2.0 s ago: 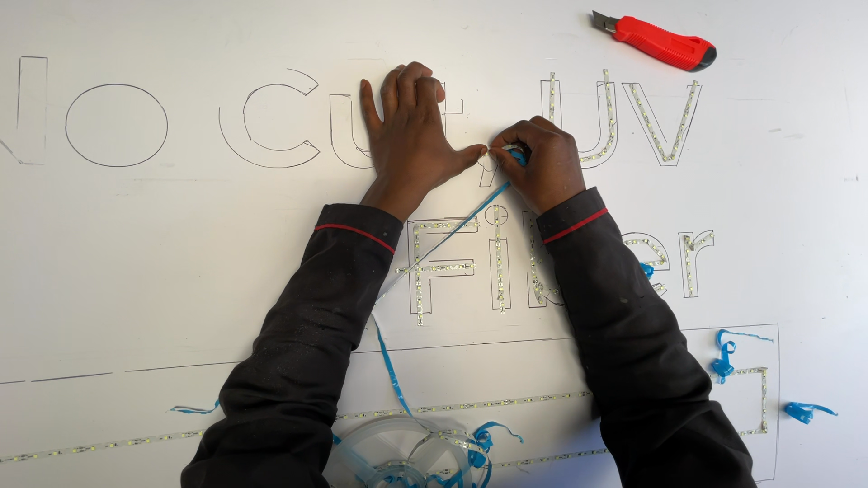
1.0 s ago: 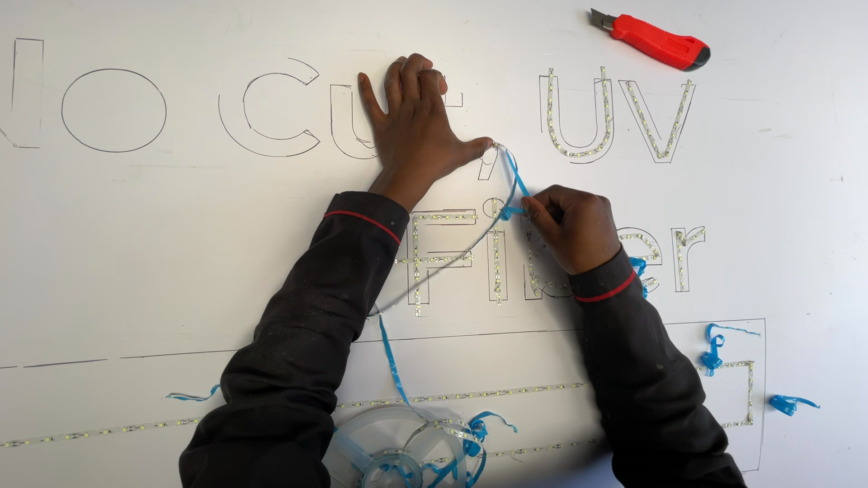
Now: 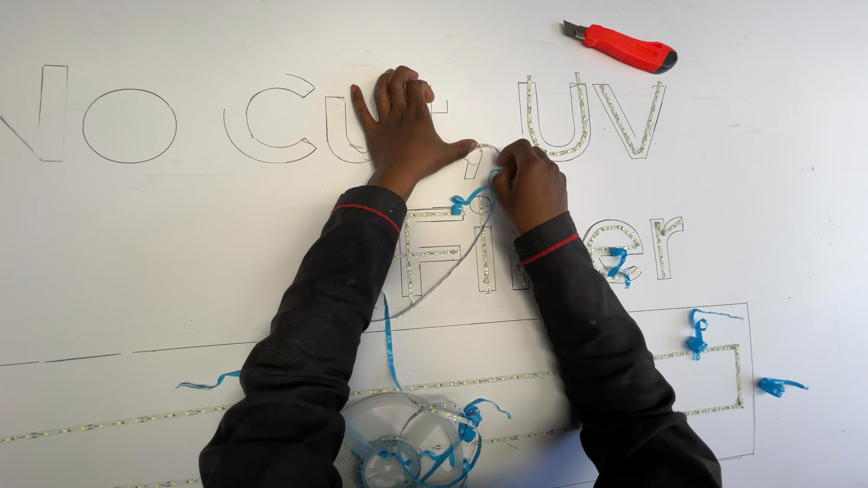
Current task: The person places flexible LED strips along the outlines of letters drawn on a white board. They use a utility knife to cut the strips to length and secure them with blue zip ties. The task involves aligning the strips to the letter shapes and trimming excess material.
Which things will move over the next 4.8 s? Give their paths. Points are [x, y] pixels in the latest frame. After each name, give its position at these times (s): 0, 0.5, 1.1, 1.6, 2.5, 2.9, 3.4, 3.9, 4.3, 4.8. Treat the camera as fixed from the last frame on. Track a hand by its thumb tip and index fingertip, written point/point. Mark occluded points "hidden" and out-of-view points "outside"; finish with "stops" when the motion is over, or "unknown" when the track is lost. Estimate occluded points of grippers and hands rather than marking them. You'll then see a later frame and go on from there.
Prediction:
flexible LED strip with blue backing: [488, 213] [491, 223] [480, 225] [470, 221] [491, 232] [486, 249] [477, 255] [469, 274] [462, 282] [456, 292]
left hand: [474, 148]/[427, 108] [474, 147]/[425, 108] [462, 151]/[447, 124] [457, 149]/[467, 155] [447, 147]/[470, 152] [439, 153]/[469, 150] [418, 159]/[471, 148] [435, 165]/[471, 149] [474, 163]/[474, 150] [471, 158]/[470, 123]
right hand: [508, 173]/[505, 164] [495, 167]/[492, 156] [499, 151]/[491, 149] [499, 140]/[487, 141] [482, 169]/[474, 156] [472, 186]/[472, 167] [477, 199]/[479, 182] [468, 205]/[470, 185] [465, 224]/[469, 201] [459, 236]/[465, 215]

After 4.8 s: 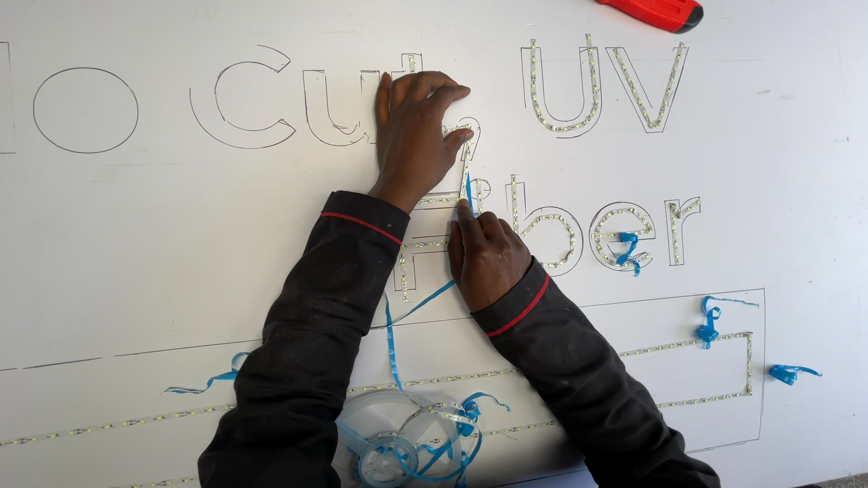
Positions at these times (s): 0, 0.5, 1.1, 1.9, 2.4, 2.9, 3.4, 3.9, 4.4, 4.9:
flexible LED strip with blue backing: [452, 282] [451, 285] [447, 290] [463, 229] [467, 228] [479, 219] [512, 265] [467, 236] [471, 192] [468, 178]
left hand: [467, 134]/[466, 94] [473, 126]/[435, 60] [469, 120]/[411, 49] [447, 106]/[404, 47] [505, 255]/[491, 198] [466, 246]/[478, 222] [520, 313]/[507, 331] [459, 292]/[462, 281] [483, 194]/[461, 188] [471, 186]/[461, 191]
right hand: [455, 223]/[460, 200] [455, 228]/[460, 203] [453, 235]/[458, 207] [465, 296]/[480, 257] [772, 400]/[779, 388] [699, 378]/[699, 365] [696, 379]/[702, 366] [694, 379]/[697, 365] [682, 266]/[684, 252] [623, 61]/[636, 25]

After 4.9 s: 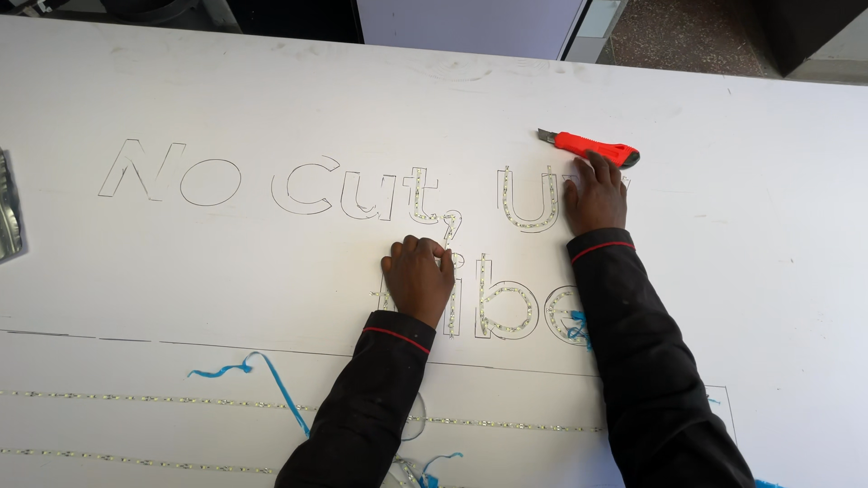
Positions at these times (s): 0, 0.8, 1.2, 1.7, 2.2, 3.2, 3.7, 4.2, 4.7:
red utility knife: [591, 149] [576, 156] [521, 195] [501, 221] [488, 229] stops
left hand: [446, 254]/[439, 258] [443, 251]/[437, 251] [446, 251]/[439, 244] [441, 259]/[439, 248] [441, 260]/[446, 238] stops
right hand: [570, 182]/[579, 160] [574, 168]/[583, 151] [519, 203]/[525, 176] [504, 231]/[498, 211] [492, 238]/[473, 219] [493, 242]/[466, 224] stops

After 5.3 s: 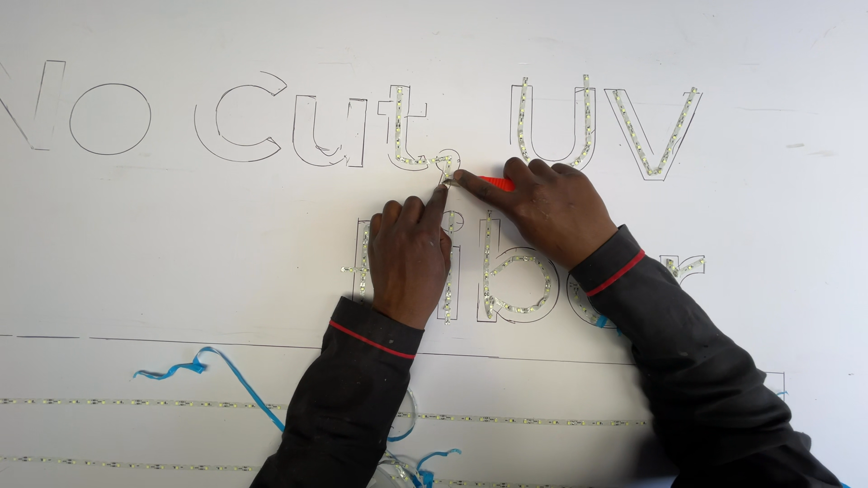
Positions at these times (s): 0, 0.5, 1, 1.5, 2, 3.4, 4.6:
red utility knife: [502, 186] [492, 191] [502, 193] [503, 193] [501, 190] [497, 190] [521, 171]
right hand: [505, 196]/[463, 174] [505, 200]/[461, 183] [509, 201]/[470, 183] [512, 200]/[467, 180] [513, 201]/[465, 179] [507, 202]/[461, 179] [517, 182]/[493, 148]

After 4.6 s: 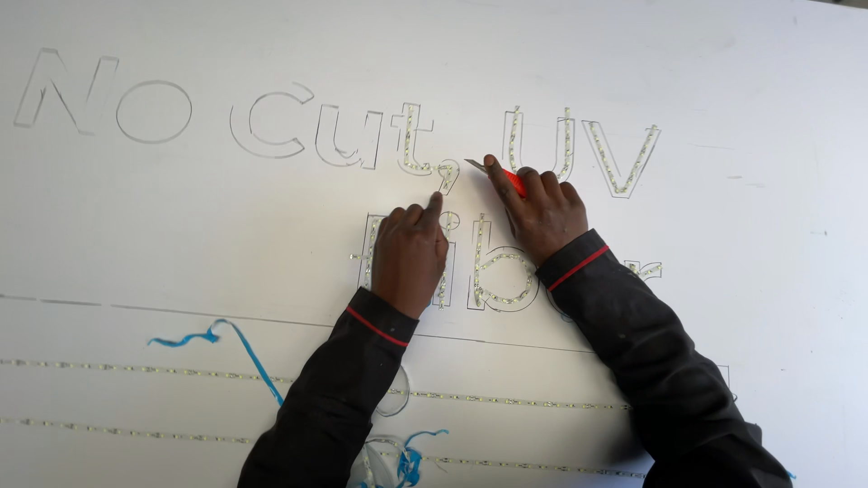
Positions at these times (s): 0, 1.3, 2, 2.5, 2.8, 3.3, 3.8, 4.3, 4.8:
red utility knife: [513, 183] [608, 215] stops
flexible LED strip with blue backing: [437, 197] outside outside outside [367, 447] [396, 393] [412, 301] [422, 149] [365, 170]
left hand: [433, 230]/[437, 196] outside outside outside outside/[317, 472] [312, 392]/[315, 367] [343, 306]/[343, 291] [371, 145]/[376, 139] [330, 135]/[331, 122]
right hand: [509, 190]/[491, 160] outside outside outside/[331, 476] [463, 412]/[468, 383] [435, 417]/[431, 400] [465, 312]/[470, 306] [465, 155]/[470, 153] [400, 207]/[395, 205]

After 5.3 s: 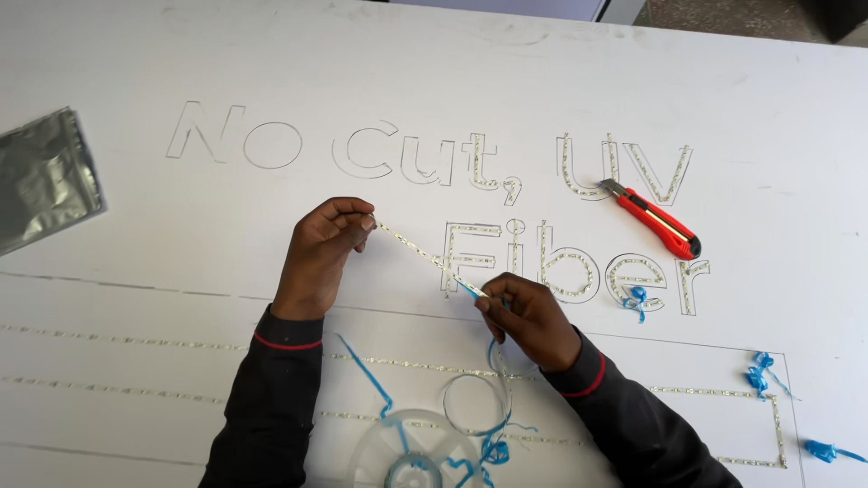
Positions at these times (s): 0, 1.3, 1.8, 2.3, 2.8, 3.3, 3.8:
flexible LED strip with blue backing: [426, 256] [533, 424] [542, 438] [542, 434] [531, 424] [496, 444] [501, 457]
left hand: [370, 222]/[370, 210] [446, 433]/[446, 412] [442, 443]/[438, 421] [445, 439]/[440, 417] [432, 428]/[431, 410] [440, 434]/[442, 413] [477, 455]/[480, 439]
right hand: [482, 303]/[481, 309] [626, 438]/[625, 420] [640, 452]/[637, 428] [642, 448]/[638, 424] [628, 437]/[629, 418] [600, 416]/[599, 397] [530, 475]/[514, 468]

